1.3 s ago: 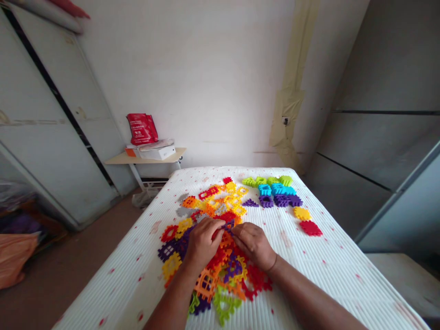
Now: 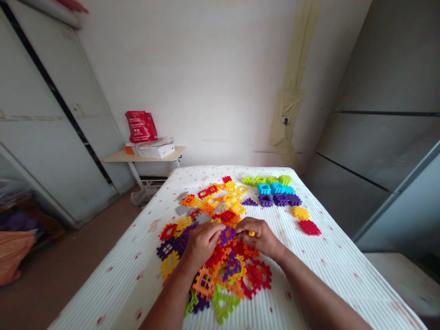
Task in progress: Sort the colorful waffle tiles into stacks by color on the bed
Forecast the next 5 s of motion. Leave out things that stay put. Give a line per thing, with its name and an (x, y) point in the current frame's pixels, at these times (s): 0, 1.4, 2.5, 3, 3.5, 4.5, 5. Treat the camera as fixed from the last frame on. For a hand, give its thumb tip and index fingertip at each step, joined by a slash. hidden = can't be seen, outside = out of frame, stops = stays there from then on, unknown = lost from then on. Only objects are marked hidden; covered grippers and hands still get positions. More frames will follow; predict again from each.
purple triangular waffle tile: (228, 235) (253, 200) (249, 201) stops
purple square window tile: hidden hidden hidden hidden (183, 232) (226, 216) (235, 209)
left hand: (218, 229)/(227, 229) (209, 223)/(213, 221) (179, 244)/(180, 240) (179, 242)/(181, 244) (182, 229)/(182, 227) (216, 221)/(222, 222) (212, 220)/(218, 215)
right hand: (239, 236)/(235, 235) (257, 203)/(254, 204) (250, 209)/(246, 210) (249, 210)/(246, 211) (250, 210)/(246, 211) (230, 221)/(229, 210) (241, 215)/(238, 204)

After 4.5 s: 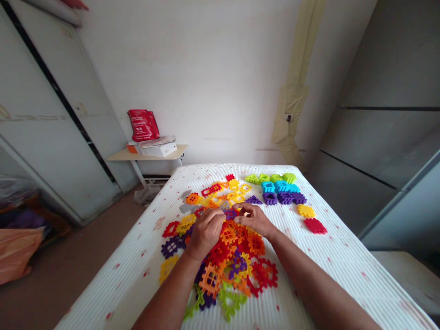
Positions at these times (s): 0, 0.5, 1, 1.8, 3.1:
purple square window tile: (232, 214) (240, 207) (289, 195) (286, 195) (285, 195)
right hand: (235, 219)/(234, 209) (247, 214)/(243, 203) (291, 199)/(290, 191) (281, 196)/(291, 196) (284, 198)/(290, 196)

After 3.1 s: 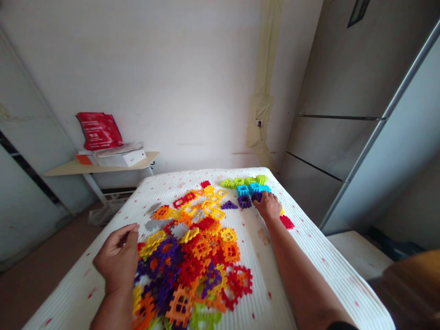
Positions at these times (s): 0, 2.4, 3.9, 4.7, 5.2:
purple square cutout tile: hidden (170, 229) (244, 199) (243, 200) hidden
left hand: (136, 229)/(134, 223) (168, 231)/(162, 235) (172, 228)/(174, 232) (163, 244)/(166, 243) (162, 249)/(165, 247)

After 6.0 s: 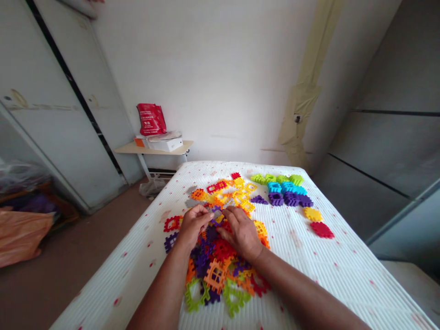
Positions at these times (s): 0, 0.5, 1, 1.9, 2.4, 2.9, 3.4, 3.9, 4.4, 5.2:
purple square frame tile: (217, 216) (262, 191) (276, 195) stops
solid purple square tile: hidden hidden hidden hidden (212, 229) (214, 224) (211, 212) (211, 216) (217, 223) (311, 199)
left hand: (214, 214)/(207, 217) (201, 205)/(199, 209) (202, 205)/(200, 210) (209, 232)/(211, 229) (216, 239)/(215, 224) (214, 230)/(215, 217) (216, 217)/(211, 199) (207, 206)/(204, 225) (214, 210)/(208, 227) (201, 204)/(203, 215)
right hand: (220, 229)/(221, 212) (262, 197)/(265, 191) (276, 198)/(279, 197) (274, 196)/(276, 191) (273, 196)/(273, 193) (273, 196)/(273, 194) (258, 202)/(257, 198) (228, 229)/(224, 217) (223, 235)/(219, 217) (311, 201)/(317, 199)

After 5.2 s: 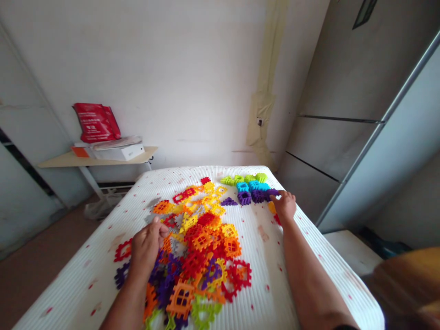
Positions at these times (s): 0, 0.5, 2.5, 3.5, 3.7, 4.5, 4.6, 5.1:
purple triangular waffle tile: hidden hidden (159, 275) (183, 222) (182, 226) (183, 235) (186, 232) (228, 199)
left hand: (160, 219)/(165, 231) (161, 219)/(165, 230) (156, 225)/(152, 237) (180, 231)/(182, 229) (176, 228)/(179, 225) (182, 229)/(185, 224) (183, 228)/(185, 222) (178, 224)/(180, 221)
right hand: (274, 196)/(278, 193) (269, 196)/(274, 194) (161, 290)/(169, 276) (195, 227)/(198, 224) (188, 236)/(192, 233) (193, 234)/(192, 238) (197, 228)/(197, 232) (235, 200)/(233, 202)

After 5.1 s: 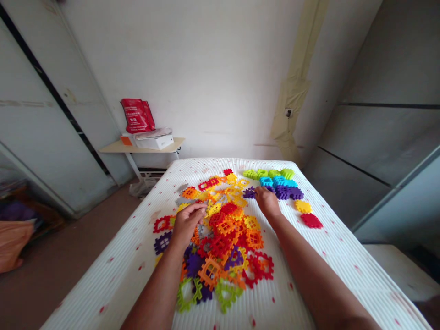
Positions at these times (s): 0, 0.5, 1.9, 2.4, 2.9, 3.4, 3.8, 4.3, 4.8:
purple triangular waffle tile: (234, 258) (234, 258) (222, 236) (221, 215) (221, 212) (219, 212) (225, 200) (252, 193) (251, 193)
left hand: (205, 210)/(206, 207) (205, 210)/(206, 208) (207, 213)/(209, 212) (212, 216)/(214, 219) (213, 217)/(210, 221) (214, 217)/(212, 222) (210, 213)/(210, 212) stops
right hand: (258, 193)/(256, 195) (258, 195)/(256, 196) (231, 239)/(225, 240) (227, 216)/(226, 213) (231, 210)/(226, 209) (226, 214)/(222, 212) (235, 203)/(232, 201) (258, 194)/(255, 196) (257, 195)/(254, 196)

